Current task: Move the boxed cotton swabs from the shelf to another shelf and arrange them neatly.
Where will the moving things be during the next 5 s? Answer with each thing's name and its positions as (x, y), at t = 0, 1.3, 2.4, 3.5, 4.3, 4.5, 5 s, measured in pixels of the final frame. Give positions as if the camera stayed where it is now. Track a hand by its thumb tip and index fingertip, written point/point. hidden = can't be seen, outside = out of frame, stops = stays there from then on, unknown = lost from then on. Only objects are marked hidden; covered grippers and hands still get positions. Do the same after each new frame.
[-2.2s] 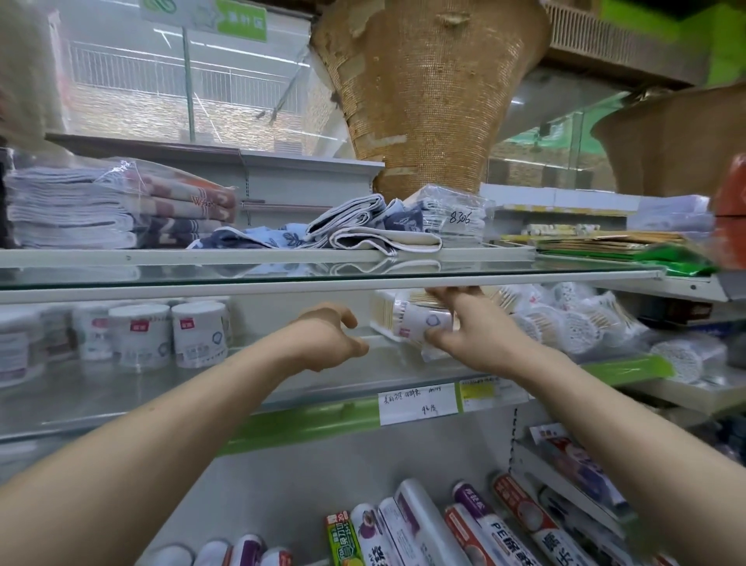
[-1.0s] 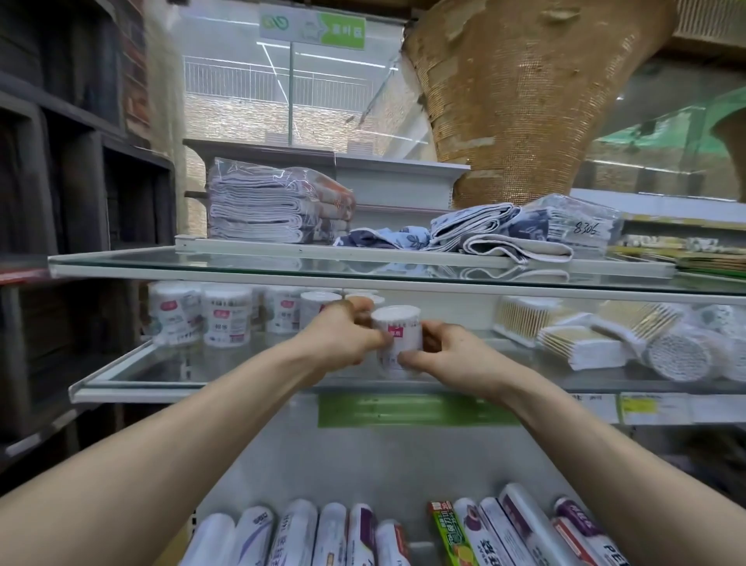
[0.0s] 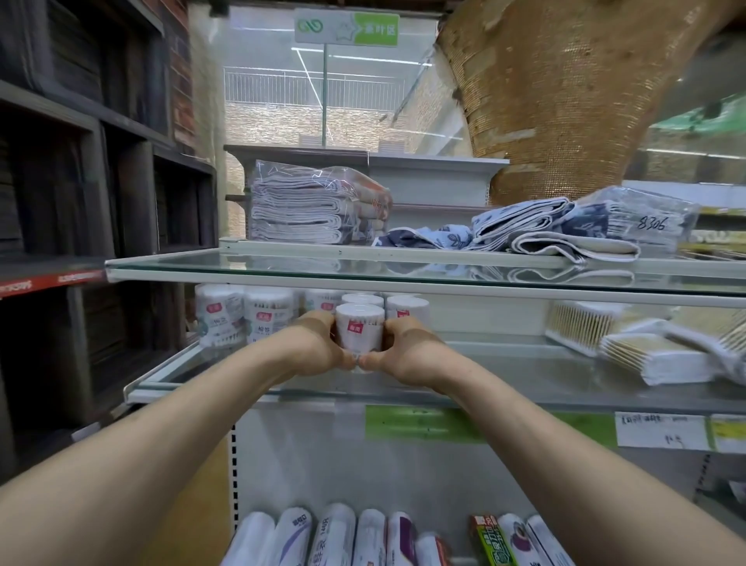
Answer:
flat rectangular cotton swab pack: (585, 326) (585, 326) (583, 328) (525, 337) (427, 345) (417, 348) (445, 349)
left hand: (362, 365)/(356, 342) (477, 345)/(472, 347) (548, 326)/(526, 308) (506, 331)/(504, 338) (416, 340)/(420, 350) (411, 335)/(417, 351) (412, 325)/(450, 350)
right hand: (352, 359)/(360, 343) (481, 344)/(476, 351) (585, 322)/(597, 323) (559, 327)/(531, 332) (457, 320)/(445, 323) (442, 325)/(455, 311) (424, 350)/(439, 333)

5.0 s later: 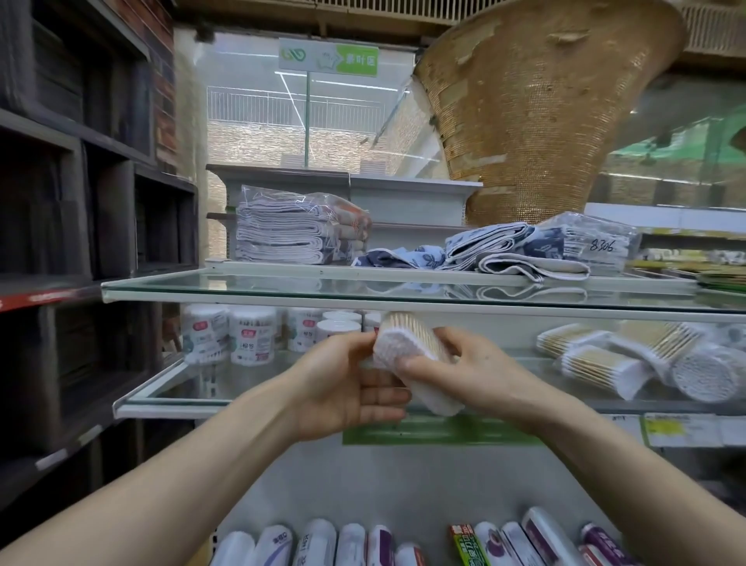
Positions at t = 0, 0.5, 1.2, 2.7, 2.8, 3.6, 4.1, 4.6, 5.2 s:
flat rectangular cotton swab pack: (414, 359) (416, 366) (423, 366) (462, 338) (464, 339) (451, 333) (443, 328) stops
left hand: (385, 339)/(419, 361) (401, 337)/(426, 392) (393, 361)/(372, 348) (439, 331)/(438, 348) (434, 293)/(450, 300) unknown
right hand: (394, 361)/(409, 346) (419, 335)/(401, 329) (446, 358)/(437, 371) (456, 340)/(454, 339) (452, 339)/(452, 348) (453, 342)/(451, 341) (516, 346)/(505, 340) (620, 349)/(603, 346) (586, 349)/(603, 343)

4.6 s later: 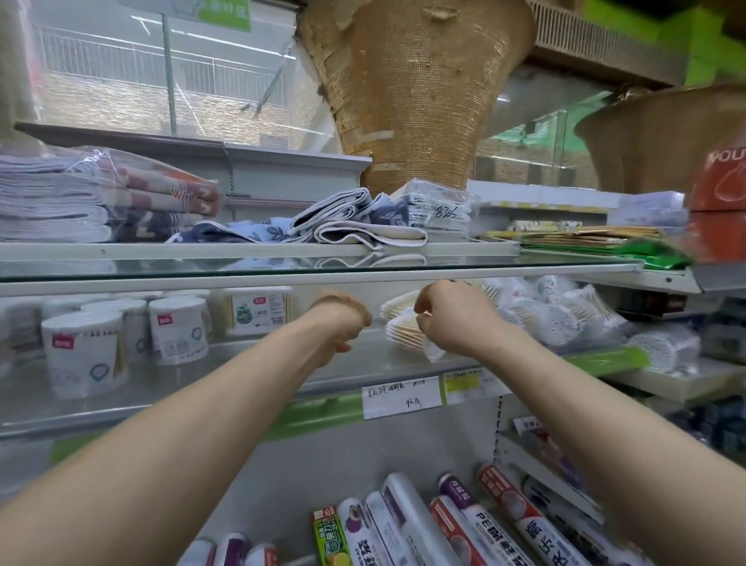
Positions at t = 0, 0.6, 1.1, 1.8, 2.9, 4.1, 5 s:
flat rectangular cotton swab pack: (417, 334) (420, 334) (407, 346) (314, 335) (289, 328) (334, 312) (318, 311)
left hand: (367, 314)/(365, 312) (337, 326)/(337, 324) (322, 329)/(322, 325) (287, 366)/(300, 342) (261, 302)/(271, 314) (318, 330)/(315, 326) (298, 315)/(285, 316)
right hand: (427, 312)/(418, 310) (402, 315)/(425, 307) (391, 322)/(417, 332) (343, 339)/(325, 299) (302, 322)/(316, 318) (345, 329)/(343, 321) (328, 314)/(330, 311)

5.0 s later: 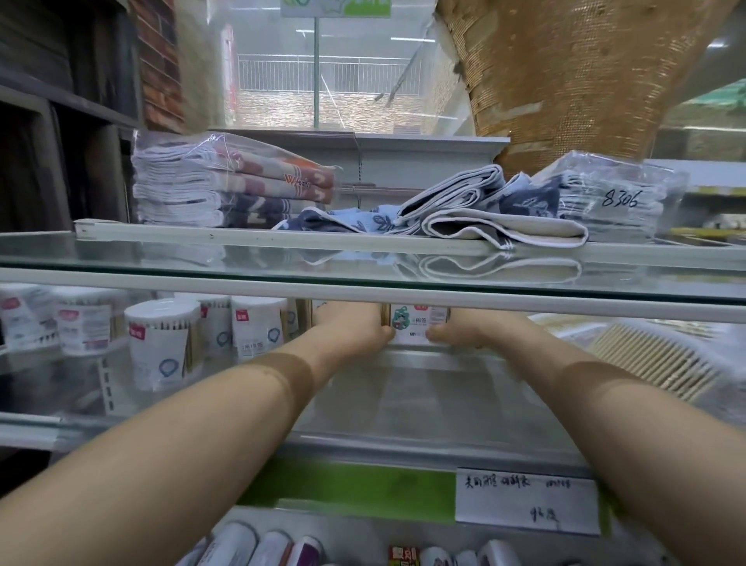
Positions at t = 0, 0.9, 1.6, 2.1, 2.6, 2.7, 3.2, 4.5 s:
flat rectangular cotton swab pack: (653, 363) (653, 363) (635, 369) (622, 373) (600, 381) (584, 388) (487, 379) (405, 362)
left hand: (392, 324)/(378, 321) (395, 324)/(385, 338) (541, 376)/(531, 383) (516, 365)/(506, 362) (500, 355)/(491, 360) (494, 353)/(486, 357) (451, 334)/(443, 361) (372, 351)/(381, 343)
right hand: (429, 328)/(433, 322) (423, 335)/(416, 335) (630, 387)/(602, 369) (652, 378)/(649, 339) (578, 383)/(632, 364) (581, 378)/(628, 379) (539, 361)/(518, 336) (463, 310)/(450, 342)

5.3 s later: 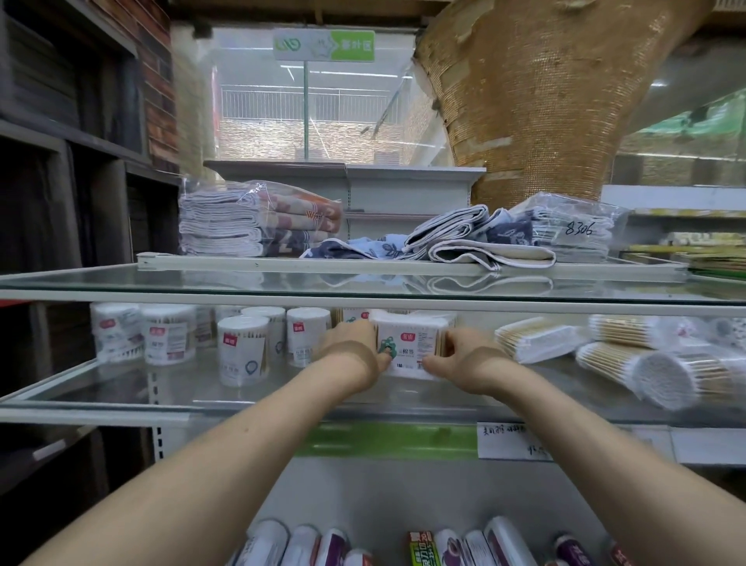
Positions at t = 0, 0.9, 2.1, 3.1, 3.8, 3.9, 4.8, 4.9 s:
flat rectangular cotton swab pack: (409, 345) (368, 333) stops
round cotton swab tub with green emblem: (685, 379) (685, 379) (685, 379) (693, 379) (677, 374) (663, 367) (481, 387) (436, 398)
left hand: (387, 350)/(371, 354) (355, 335)/(356, 335) (429, 350)/(434, 346) (587, 365)/(592, 364) (586, 365)/(585, 344) (580, 370)/(583, 328) (442, 357)/(464, 382) (393, 375)/(430, 407)
right hand: (419, 359)/(424, 356) (379, 342)/(392, 343) (477, 353)/(478, 361) (714, 386)/(674, 342) (694, 393)/(660, 336) (669, 390)/(646, 332) (491, 330)/(459, 339) (456, 340)/(427, 342)

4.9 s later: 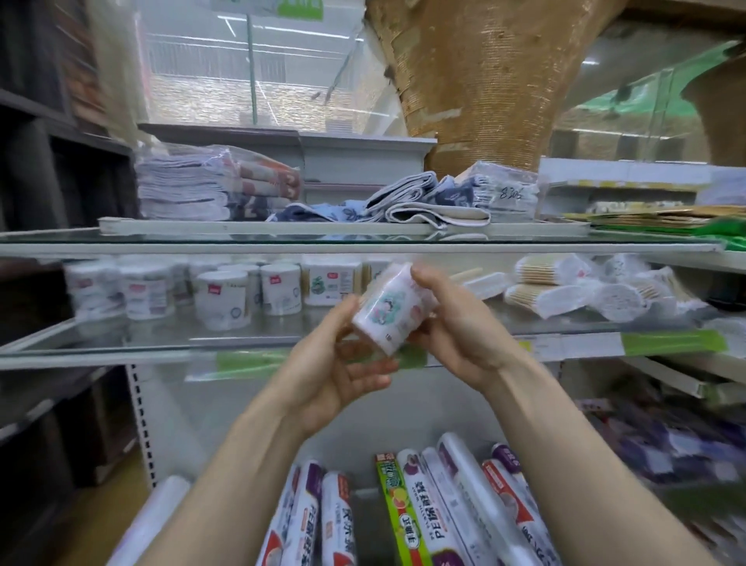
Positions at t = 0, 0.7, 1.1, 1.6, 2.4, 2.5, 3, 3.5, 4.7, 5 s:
round cotton swab tub with green emblem: (394, 308) (273, 386) (262, 351) (161, 305) (141, 297) (151, 295) (183, 290) (187, 283) (182, 294) (186, 292)
left hand: (362, 298)/(390, 322) (246, 398)/(289, 399) (252, 372)/(265, 364) (176, 347)/(181, 333) (145, 332)/(143, 324) (152, 329)/(151, 321) (181, 312)/(168, 316) (161, 307)/(173, 310) (177, 309)/(169, 303) (179, 307)/(173, 306)
right hand: (408, 271)/(387, 277) (268, 402)/(272, 366) (257, 376)/(256, 343) (160, 329)/(158, 306) (139, 312)/(171, 310) (150, 308)/(180, 306) (178, 305)/(188, 309) (186, 308)/(193, 304) (162, 265)/(172, 280) (168, 273)/(184, 271)

